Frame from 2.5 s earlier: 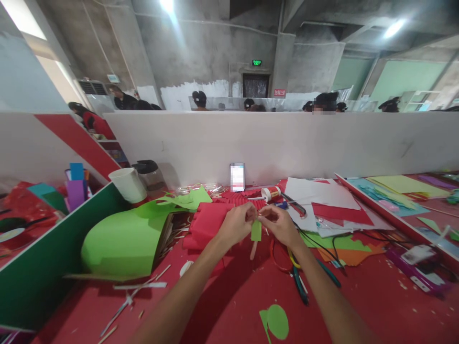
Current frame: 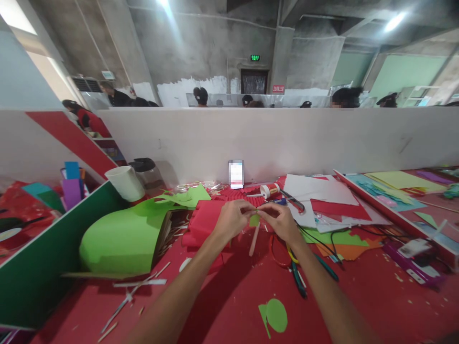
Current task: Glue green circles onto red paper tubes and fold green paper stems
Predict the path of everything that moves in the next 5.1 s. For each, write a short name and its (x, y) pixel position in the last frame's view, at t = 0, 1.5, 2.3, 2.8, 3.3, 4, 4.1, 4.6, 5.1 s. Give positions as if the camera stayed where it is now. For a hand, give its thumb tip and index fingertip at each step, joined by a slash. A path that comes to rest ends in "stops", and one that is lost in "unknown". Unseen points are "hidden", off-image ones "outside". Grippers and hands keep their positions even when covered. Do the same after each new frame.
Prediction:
narrow green paper strip: (254, 220) (261, 240) (260, 237) (253, 235) (255, 235) stops
left hand: (255, 212)/(258, 211) (258, 232)/(255, 233) (253, 227)/(254, 231) (249, 227)/(251, 226) stops
right hand: (260, 213)/(257, 211) (258, 235)/(255, 230) (258, 227)/(256, 223) (254, 225)/(252, 224) stops

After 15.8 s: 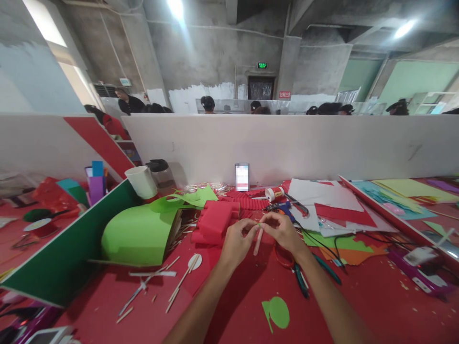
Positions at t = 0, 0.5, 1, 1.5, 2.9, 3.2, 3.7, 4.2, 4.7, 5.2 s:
narrow green paper strip: (260, 225) (259, 224) (257, 224) (256, 222) (256, 225) (255, 226) (256, 220) (256, 213) (247, 208) (240, 210)
left hand: (258, 227)/(260, 227) (258, 229)/(261, 228) (257, 224)/(256, 224) (256, 223)/(256, 225) (256, 226)/(254, 227) (257, 229)/(259, 223) (256, 223)/(256, 223) (244, 215)/(243, 214) (222, 207)/(221, 206) (204, 202)/(202, 203)
right hand: (262, 226)/(260, 224) (259, 224)/(259, 222) (259, 224)/(257, 222) (258, 226)/(256, 223) (258, 228)/(256, 227) (259, 226)/(257, 223) (263, 221)/(261, 218) (272, 216)/(270, 212) (276, 215)/(273, 211) (276, 218)/(273, 214)

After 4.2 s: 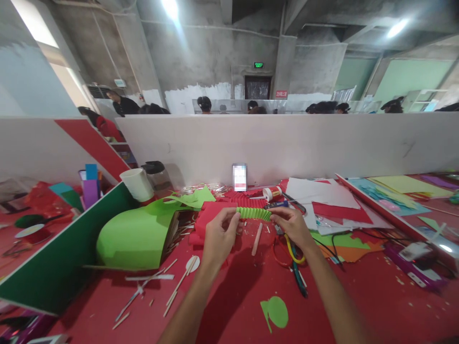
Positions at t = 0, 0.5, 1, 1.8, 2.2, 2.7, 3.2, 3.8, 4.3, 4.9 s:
narrow green paper strip: (253, 213) (246, 208) (239, 210) (247, 221) (259, 236) (260, 235) (259, 236) (259, 241) (257, 244) (241, 250)
large plain green paper sheet: (136, 239) (136, 239) (136, 239) (136, 239) (127, 236) (126, 238) (98, 207) (151, 205) (171, 198) (172, 233)
green paper sheet with circular cutouts: (194, 200) (194, 200) (194, 200) (194, 200) (194, 200) (194, 200) (187, 192) (222, 171) (232, 206) (237, 205)
left hand: (241, 215)/(240, 215) (218, 208)/(217, 206) (201, 203)/(198, 204) (238, 206)/(241, 207) (173, 224)/(166, 223) (165, 221)/(166, 217) (152, 183)/(163, 178) (138, 161)/(154, 152) (158, 189)/(159, 177) (146, 220)/(149, 211)
right hand: (269, 216)/(267, 212) (273, 215)/(271, 211) (273, 218)/(270, 214) (243, 237)/(239, 236) (249, 224)/(243, 226) (249, 230)/(247, 215) (249, 227)/(247, 214) (247, 231)/(252, 208) (249, 234)/(243, 224) (260, 220)/(263, 210)

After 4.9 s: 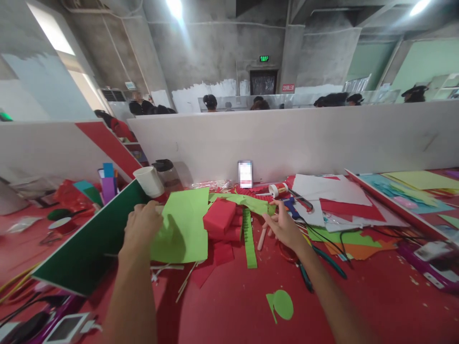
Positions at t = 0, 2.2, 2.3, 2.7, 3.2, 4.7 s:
green paper sheet with circular cutouts: (242, 201) (309, 234) (293, 232) (269, 248) (270, 246) (289, 275)
left hand: (158, 214)/(160, 206) (276, 201)/(280, 185) (269, 203)/(270, 187) (258, 213)/(257, 204) (253, 211)/(253, 202) (251, 260)/(254, 260)

